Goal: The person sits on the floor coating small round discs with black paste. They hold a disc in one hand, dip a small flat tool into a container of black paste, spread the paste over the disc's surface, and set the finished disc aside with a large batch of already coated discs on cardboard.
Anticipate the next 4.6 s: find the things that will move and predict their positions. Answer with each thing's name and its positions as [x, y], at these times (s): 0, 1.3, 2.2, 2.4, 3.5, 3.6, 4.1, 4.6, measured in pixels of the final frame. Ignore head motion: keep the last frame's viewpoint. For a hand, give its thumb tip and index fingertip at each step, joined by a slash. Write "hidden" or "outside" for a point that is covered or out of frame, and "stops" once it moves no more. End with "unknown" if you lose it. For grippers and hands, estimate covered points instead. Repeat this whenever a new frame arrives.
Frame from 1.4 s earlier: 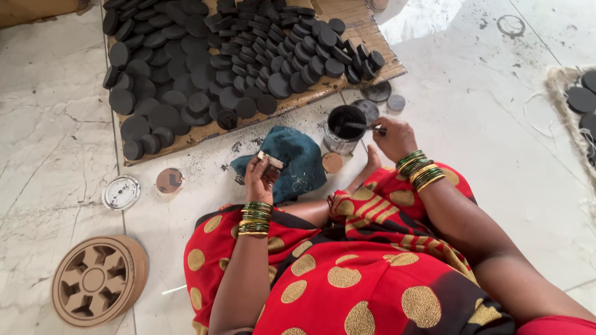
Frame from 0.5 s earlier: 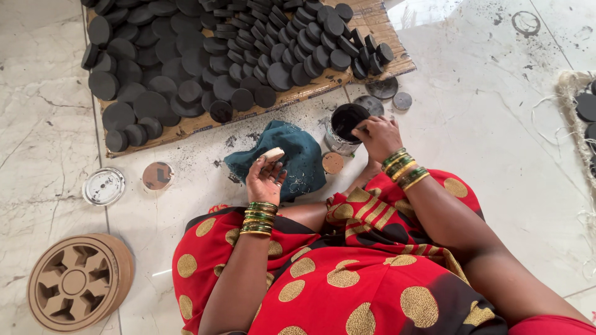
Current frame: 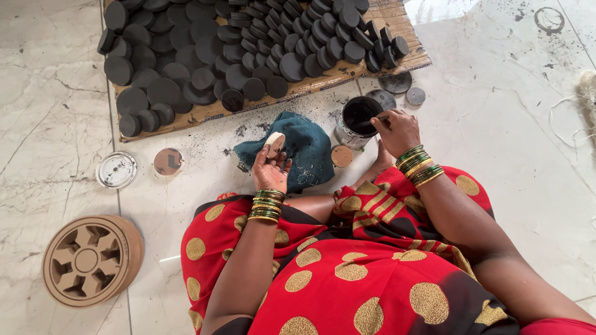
small round wooden disc: [275, 144] [289, 142] [288, 142] [292, 142] [290, 139] [290, 140] [291, 143] [293, 144]
thin black paintbrush: [371, 122] [379, 119] [364, 120] [344, 130] [333, 141] [332, 141] [334, 138] [337, 138]
left hand: [264, 148]/[271, 145] [285, 145]/[272, 139] [276, 140]/[287, 140] [277, 141]/[293, 144] [288, 152]/[286, 132] [288, 152]/[286, 132] stops
right hand: [372, 122]/[377, 122] [395, 112]/[390, 113] [404, 119]/[394, 119] [385, 124]/[375, 124] [354, 149]/[349, 140] [354, 148]/[349, 140] [356, 149]/[349, 138] [359, 147]/[352, 138]

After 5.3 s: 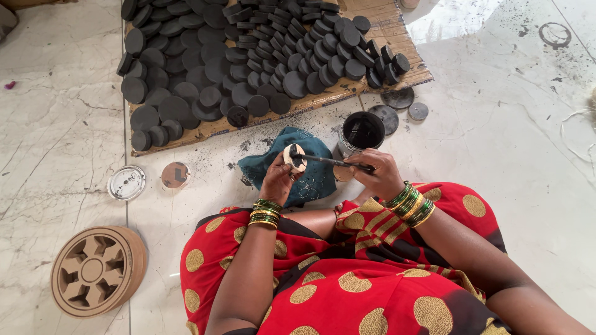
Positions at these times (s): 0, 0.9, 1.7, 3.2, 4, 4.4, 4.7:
thin black paintbrush: [333, 162] [339, 153] [339, 162] [335, 170] [333, 167] [339, 166] [341, 149]
right hand: [354, 170]/[348, 160] [362, 165]/[356, 155] [363, 168]/[356, 159] [361, 175]/[353, 168] [357, 176]/[351, 169] [363, 171]/[357, 163] [362, 162]/[358, 151]

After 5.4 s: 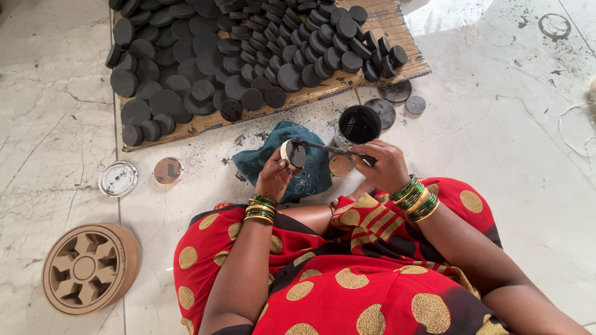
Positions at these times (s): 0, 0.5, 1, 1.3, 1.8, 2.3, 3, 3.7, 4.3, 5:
thin black paintbrush: [335, 150] [334, 157] [332, 157] [335, 149] [333, 154] [333, 160] [337, 150] [339, 147] [340, 150] [338, 166]

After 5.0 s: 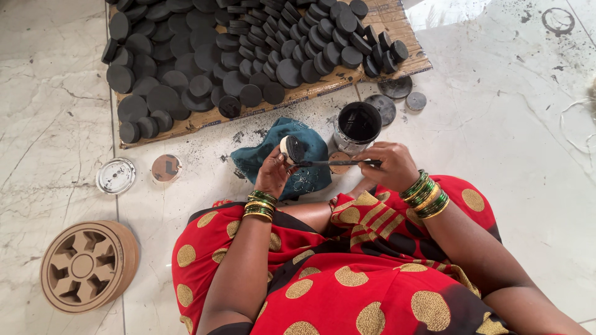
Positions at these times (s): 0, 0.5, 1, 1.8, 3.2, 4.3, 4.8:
small round wooden disc: [292, 150] [287, 147] [286, 146] [293, 148] [304, 152] [306, 153] [307, 155]
thin black paintbrush: [337, 163] [338, 159] [380, 125] [362, 135] [391, 109] [357, 123] [350, 129]
left hand: [282, 155]/[290, 141] [277, 151]/[285, 140] [276, 150]/[282, 144] [284, 151]/[289, 144] [302, 160]/[300, 144] [306, 164]/[300, 145] [307, 166]/[303, 145]
right hand: [363, 166]/[356, 158] [361, 164]/[355, 155] [397, 136]/[396, 127] [360, 141]/[359, 134] [421, 99]/[414, 103] [390, 112]/[382, 112] [384, 117]/[376, 117]

